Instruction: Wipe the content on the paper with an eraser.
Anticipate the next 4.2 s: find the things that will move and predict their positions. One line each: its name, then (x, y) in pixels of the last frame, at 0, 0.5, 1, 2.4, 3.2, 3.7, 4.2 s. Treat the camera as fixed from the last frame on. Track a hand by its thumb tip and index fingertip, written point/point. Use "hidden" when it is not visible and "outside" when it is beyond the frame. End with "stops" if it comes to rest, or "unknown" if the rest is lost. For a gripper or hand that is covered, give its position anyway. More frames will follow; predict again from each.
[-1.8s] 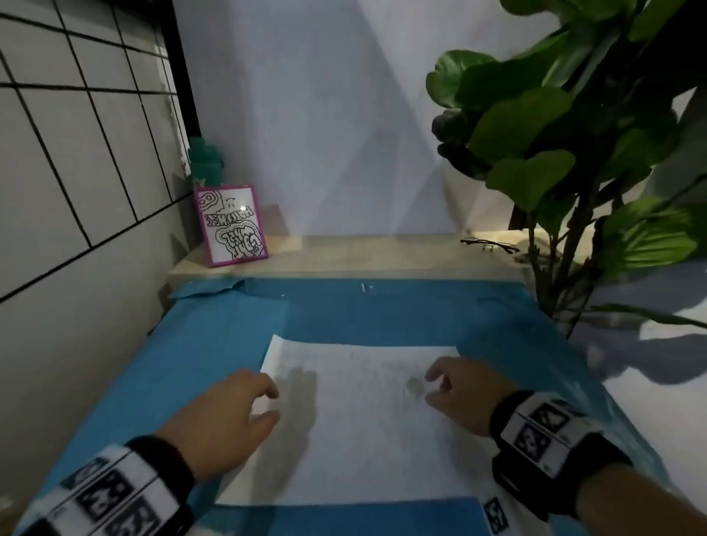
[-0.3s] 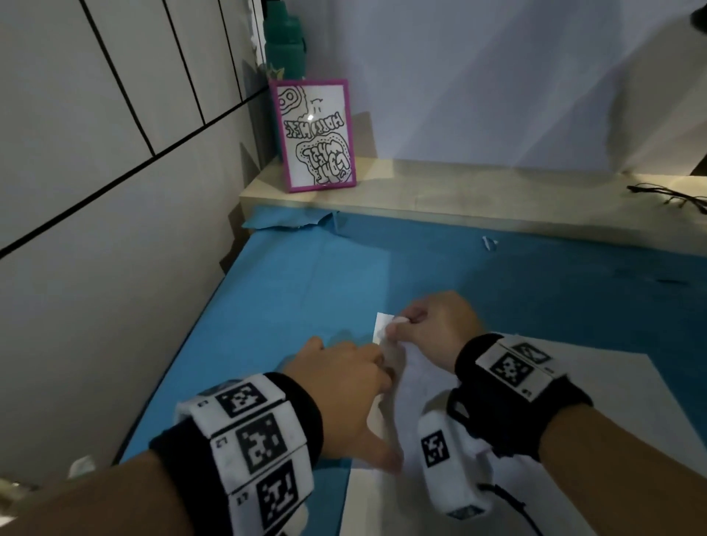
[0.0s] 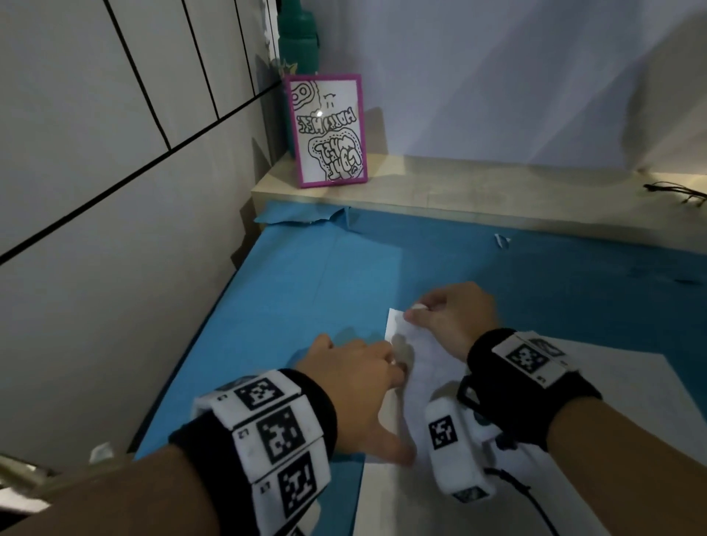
small white eraser: (418, 308) (403, 312) (415, 315) (463, 310) (440, 319) hidden hidden
left hand: (421, 456)/(398, 390) (418, 455)/(389, 395) (416, 459)/(399, 387) (439, 418)/(419, 355) (424, 389)/(410, 308) (434, 405)/(414, 302) (433, 404)/(414, 302)
right hand: (404, 310)/(414, 319) (389, 314)/(401, 314) (405, 320)/(413, 318) (462, 307)/(467, 314) (436, 315)/(446, 314) (426, 324)/(439, 329) (425, 332)/(436, 334)

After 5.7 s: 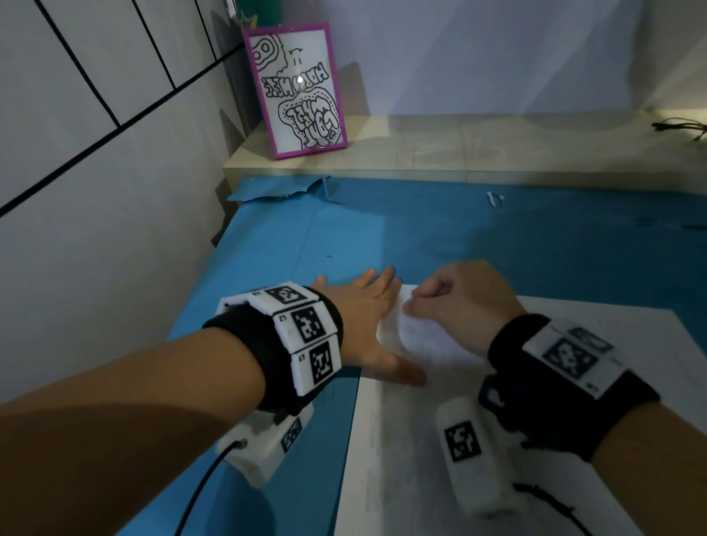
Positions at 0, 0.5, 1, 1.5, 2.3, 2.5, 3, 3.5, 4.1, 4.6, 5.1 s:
small white eraser: hidden hidden hidden hidden hidden hidden hidden hidden (460, 280) (415, 301) (426, 320)
left hand: (422, 381)/(401, 275) (396, 384)/(394, 274) (396, 386)/(397, 277) (396, 384)/(395, 273) (397, 384)/(394, 272) (398, 383)/(394, 271) (397, 385)/(394, 272) (399, 384)/(394, 271) (403, 334)/(379, 272) (410, 377)/(398, 279) (439, 384)/(421, 286)
right hand: (403, 311)/(414, 310) (384, 304)/(393, 307) (385, 305)/(395, 310) (382, 319)/(396, 320) (392, 331)/(409, 331) (399, 329)/(416, 327) (391, 321)/(403, 322) (388, 320)/(398, 318) (456, 279)/(458, 281) (411, 305)/(408, 286) (420, 324)/(429, 320)

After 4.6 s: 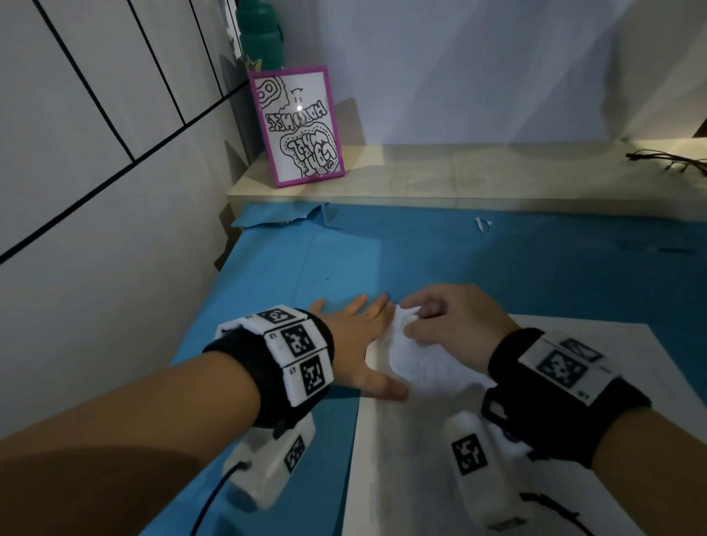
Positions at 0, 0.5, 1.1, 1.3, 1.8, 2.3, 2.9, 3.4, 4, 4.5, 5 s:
small white eraser: (409, 322) (418, 339) hidden hidden hidden hidden hidden hidden hidden hidden hidden
left hand: (405, 395)/(393, 300) (432, 401)/(414, 307) (432, 402)/(414, 306) (433, 403)/(414, 307) (430, 403)/(414, 308) (430, 404)/(416, 306) (431, 405)/(410, 299) stops
right hand: (405, 325)/(401, 308) (413, 344)/(421, 339) (415, 329)/(428, 327) (417, 332)/(429, 329) (427, 338)/(438, 333) (418, 325)/(428, 321) (420, 316)/(420, 310) (414, 319)/(415, 314) (421, 341)/(420, 332) (429, 343)/(427, 334) (440, 343)/(438, 337)

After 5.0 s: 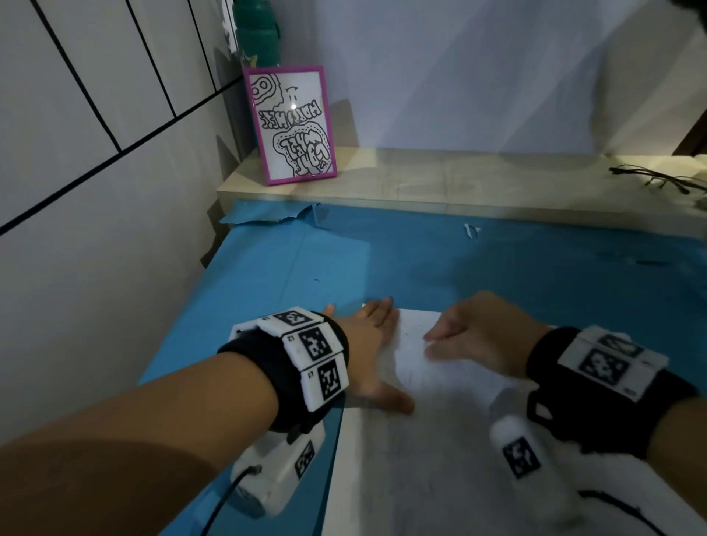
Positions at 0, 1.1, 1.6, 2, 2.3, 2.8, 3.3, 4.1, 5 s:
small white eraser: hidden hidden (463, 310) (482, 309) (464, 321) hidden hidden hidden hidden
left hand: (413, 407)/(396, 303) (415, 407)/(396, 302) (412, 401)/(402, 298) (434, 333)/(414, 290) (463, 393)/(433, 306) stops
right hand: (425, 347)/(424, 341) (437, 319)/(439, 315) (459, 305)/(464, 305) (481, 306)/(482, 304) (462, 321)/(463, 314) (442, 332)/(454, 337) (443, 340)/(450, 346) (450, 347)/(460, 352) (445, 332)/(452, 345)

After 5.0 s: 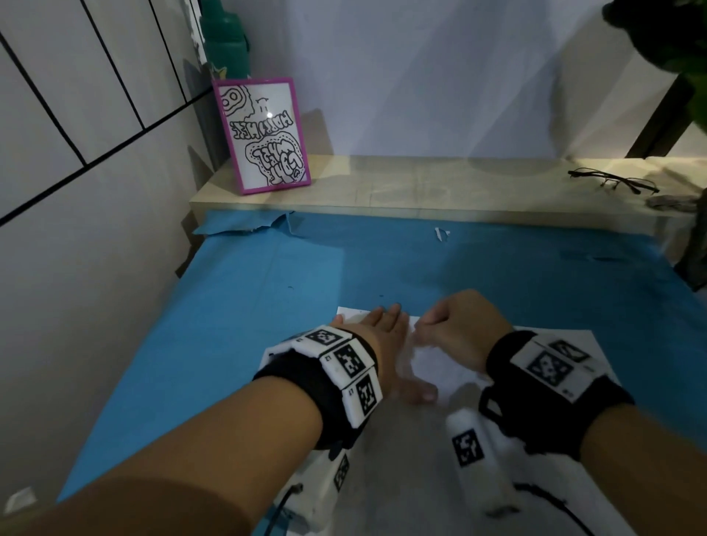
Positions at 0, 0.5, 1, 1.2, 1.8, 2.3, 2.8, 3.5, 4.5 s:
small white eraser: hidden hidden hidden hidden (441, 305) (470, 309) (446, 322) hidden hidden
left hand: (435, 395)/(406, 310) (433, 394)/(405, 308) (435, 394)/(407, 307) (435, 395)/(407, 307) (435, 395)/(406, 308) (406, 335)/(374, 286) (465, 389)/(419, 315) (467, 402)/(412, 310) (466, 403)/(413, 312)
right hand: (416, 333)/(422, 345) (418, 351)/(422, 352) (421, 362)/(421, 360) (422, 348)/(435, 356) (437, 302)/(441, 301) (465, 308)/(468, 305) (440, 323)/(443, 322) (438, 328)/(442, 327) (471, 304)/(477, 306)

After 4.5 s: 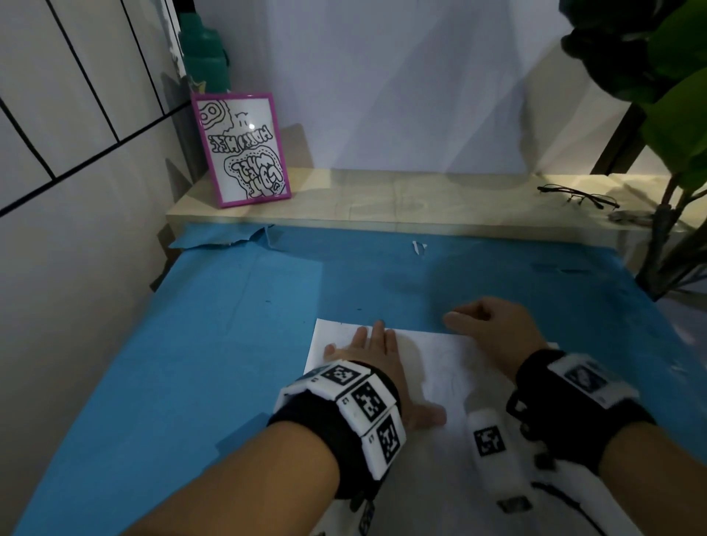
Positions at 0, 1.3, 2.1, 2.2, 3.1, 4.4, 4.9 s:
small white eraser: hidden (476, 322) hidden hidden (336, 375) (345, 376) (354, 376)
left hand: (441, 416)/(390, 325) (327, 350)/(305, 306) (316, 445)/(325, 331) (317, 444)/(326, 332) (316, 445)/(325, 331) (324, 464)/(334, 338) (323, 464)/(333, 338)
right hand: (445, 316)/(451, 318) (468, 318)/(469, 317) (307, 370)/(322, 366) (307, 382)/(319, 380) (325, 374)/(337, 372) (337, 370)/(348, 372) (348, 370)/(360, 370)

